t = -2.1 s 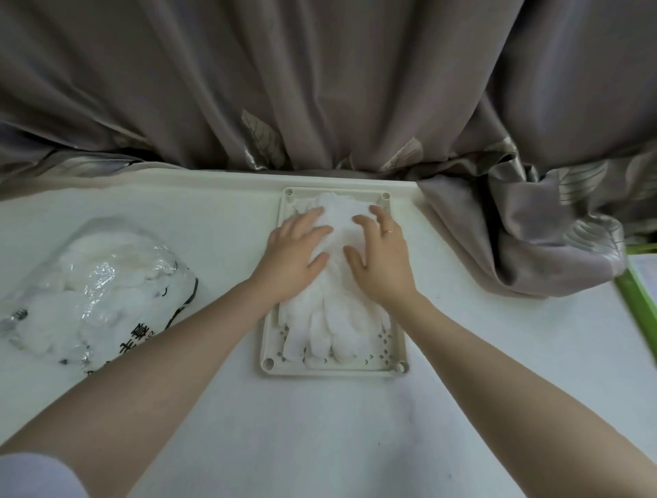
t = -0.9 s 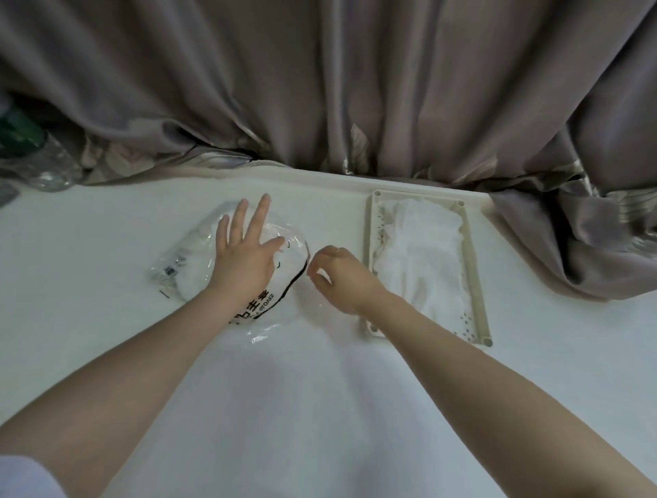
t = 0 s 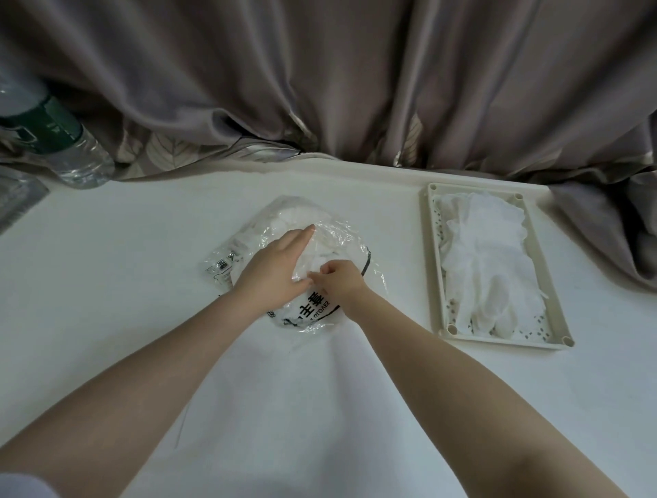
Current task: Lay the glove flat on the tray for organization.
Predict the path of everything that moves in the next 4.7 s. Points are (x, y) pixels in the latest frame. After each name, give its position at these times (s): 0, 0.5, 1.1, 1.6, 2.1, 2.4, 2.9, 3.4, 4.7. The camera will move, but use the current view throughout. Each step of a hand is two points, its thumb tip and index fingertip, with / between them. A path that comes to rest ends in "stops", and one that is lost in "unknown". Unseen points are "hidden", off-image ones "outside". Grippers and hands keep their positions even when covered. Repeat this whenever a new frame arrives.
clear plastic glove bag: (294, 262) (284, 262) (286, 265) (296, 280) (296, 280) (296, 280) (279, 271) (276, 259) (276, 259)
white glove: (313, 262) (357, 268) (376, 264) (460, 286) (459, 310) (407, 296) (441, 262) (525, 289) (549, 295)
left hand: (313, 274)/(313, 222) (312, 278)/(318, 268) (331, 308)/(358, 306) (417, 238)/(421, 263) (430, 236)/(439, 243) (370, 231)/(385, 238) (325, 233)/(310, 203) (459, 245)/(456, 263) (519, 255)/(516, 266)
right hand: (306, 276)/(327, 278) (391, 239)/(396, 249) (404, 231)/(389, 239) (480, 217)/(462, 230) (452, 225)/(457, 200) (392, 237)/(392, 258) (463, 217)/(437, 206) (535, 243)/(532, 235) (539, 253)/(524, 250)

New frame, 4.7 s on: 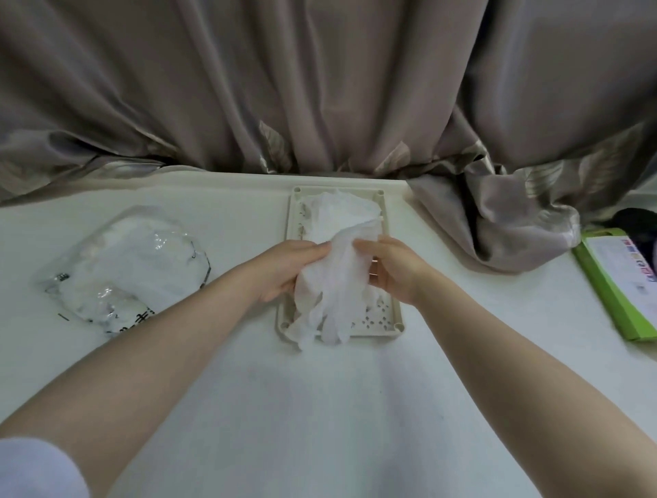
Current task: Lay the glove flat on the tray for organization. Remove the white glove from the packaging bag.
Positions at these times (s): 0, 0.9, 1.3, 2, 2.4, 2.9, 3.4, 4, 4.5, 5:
white glove: (334, 282) (344, 259) (341, 253) (323, 252) (323, 252) (323, 252) (323, 252) (323, 252) hidden hidden
white glove: hidden hidden hidden hidden (185, 314) (175, 299) (193, 278) (277, 299) (333, 317) (367, 286)
left hand: (330, 247)/(336, 258) (320, 247)/(334, 234) (321, 248)/(336, 232) (306, 264)/(312, 223) (207, 245)/(223, 238) (167, 311)/(183, 296) (170, 274)/(160, 283) (247, 274)/(245, 270) (331, 270)/(343, 305) (356, 267)/(368, 272)
right hand: (352, 244)/(342, 242) (344, 218)/(353, 217) (334, 199)/(331, 203) (326, 295)/(349, 229) (253, 255)/(258, 252) (208, 303)/(208, 312) (225, 247)/(216, 250) (328, 280)/(322, 287) (351, 272)/(338, 277) (372, 237)/(364, 232)

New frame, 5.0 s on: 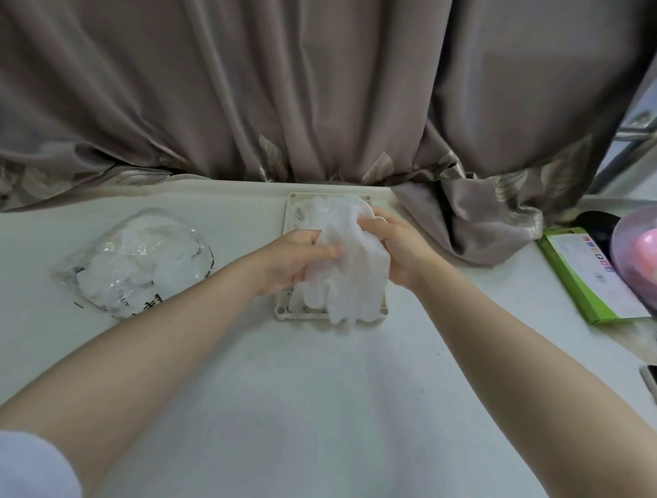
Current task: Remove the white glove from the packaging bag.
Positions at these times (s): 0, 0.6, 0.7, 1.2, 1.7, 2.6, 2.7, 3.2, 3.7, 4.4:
white glove: (351, 262) (342, 254) (342, 250) (333, 254) (330, 249) stops
white glove: hidden hidden hidden hidden hidden hidden hidden (190, 282) (176, 261) (272, 266)
left hand: (342, 247)/(352, 252) (332, 230)/(327, 212) (329, 223)/(332, 204) (308, 224)/(320, 209) (306, 251)/(298, 236) (200, 245)/(212, 239) (177, 250)/(191, 247) (178, 317)/(171, 257) (178, 307)/(169, 276) (264, 268)/(238, 268)
right hand: (355, 223)/(349, 219) (343, 209)/(343, 194) (342, 208)/(343, 196) (349, 202)/(345, 195) (313, 293)/(341, 238) (229, 242)/(220, 245) (204, 266)/(200, 269) (197, 312)/(203, 288) (199, 243)/(187, 241) (289, 242)/(276, 222)

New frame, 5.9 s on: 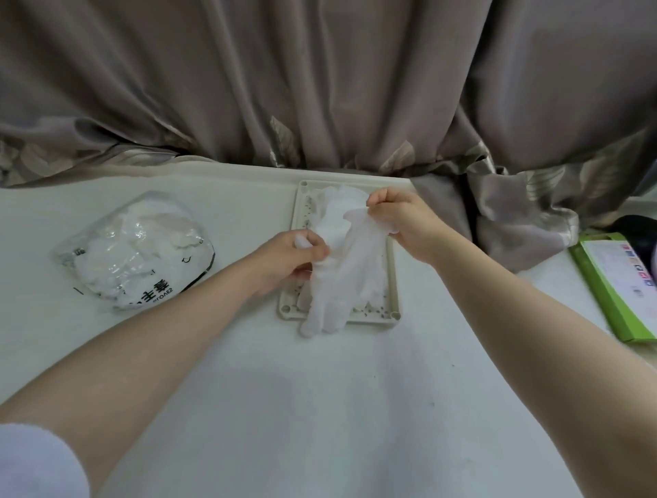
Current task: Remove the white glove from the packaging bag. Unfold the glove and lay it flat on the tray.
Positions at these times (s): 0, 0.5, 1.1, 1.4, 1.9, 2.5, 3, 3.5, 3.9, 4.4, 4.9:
clear plastic glove bag: (139, 254) (139, 254) (139, 254) (139, 254) (139, 254) (139, 254) (139, 254) (146, 251) (157, 249) (158, 248) (167, 252)
white glove: (349, 269) (346, 243) (343, 245) (341, 240) (343, 242) (334, 239) stops
white glove: hidden hidden hidden hidden hidden hidden hidden hidden hidden (171, 256) (148, 244)
left hand: (329, 250)/(324, 253) (321, 234)/(318, 233) (346, 203)/(329, 210) (335, 190)/(324, 196) (338, 183)/(333, 187) (339, 283)/(312, 226) (301, 296)/(295, 241) (147, 241)/(163, 227) (151, 243)/(167, 208) (167, 264)/(185, 220) (164, 266)/(182, 216)
right hand: (369, 216)/(369, 207) (375, 181)/(372, 175) (365, 198)/(359, 189) (346, 199)/(343, 182) (362, 188)/(370, 199) (333, 276)/(352, 229) (308, 293)/(338, 227) (168, 273)/(155, 270) (181, 263)/(182, 248) (178, 245)/(169, 244) (195, 225)/(194, 210)

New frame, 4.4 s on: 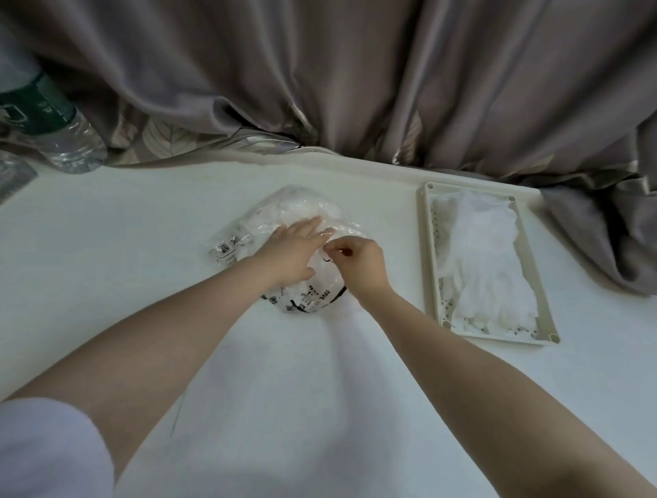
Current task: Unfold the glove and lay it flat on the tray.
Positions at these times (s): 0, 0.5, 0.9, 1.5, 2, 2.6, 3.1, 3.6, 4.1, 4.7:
clear plastic glove bag: (289, 246) (303, 253) (300, 263) (296, 251) stops
white glove: (326, 262) (380, 261) (405, 269) (447, 245) (505, 280) (562, 341) (558, 287) (552, 299) (498, 269) (485, 252)
left hand: (314, 267)/(331, 221) (318, 271)/(336, 219) (394, 285)/(378, 253) (445, 278)/(441, 217) (482, 268)/(495, 266) (556, 301)/(655, 347) (555, 248)/(548, 271) (541, 285)/(574, 293) (501, 241)/(518, 246) (490, 248)/(491, 249)
right hand: (335, 251)/(324, 248) (438, 248)/(454, 235) (443, 244)/(460, 232) (500, 234)/(537, 217) (579, 285)/(566, 259) (615, 249)/(533, 263) (626, 274)/(581, 252) (608, 227)/(591, 235) (535, 242)/(533, 235) (514, 217)/(508, 207)

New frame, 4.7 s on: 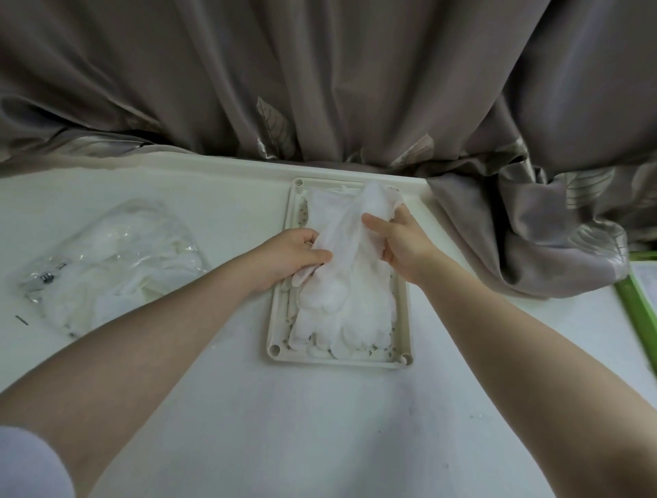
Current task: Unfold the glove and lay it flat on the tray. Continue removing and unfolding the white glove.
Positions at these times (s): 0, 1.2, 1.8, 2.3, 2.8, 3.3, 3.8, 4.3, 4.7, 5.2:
clear plastic glove bag: (115, 267) (115, 267) (115, 267) (115, 267) (115, 267) (115, 267) (119, 275) (101, 282) (96, 280) (125, 272)
white glove: (344, 257) (344, 293) (344, 266) stops
white glove: hidden hidden hidden hidden hidden (150, 325) (161, 324) (158, 316) (164, 308) (216, 263)
left hand: (331, 255)/(326, 256) (333, 279)/(365, 273) (327, 221)/(339, 205) (341, 256)/(343, 215) (296, 266)/(290, 224) (145, 328)/(146, 308) (146, 331)/(144, 315) (130, 319)/(129, 295) (125, 300)/(126, 285) (132, 318)/(152, 308)
right hand: (361, 216)/(365, 204) (365, 225)/(341, 274) (368, 226)/(359, 197) (339, 258)/(366, 216) (318, 281)/(347, 246) (154, 325)/(162, 291) (197, 302)/(185, 288) (162, 287)/(179, 306) (205, 258)/(188, 269) (236, 250)/(222, 240)

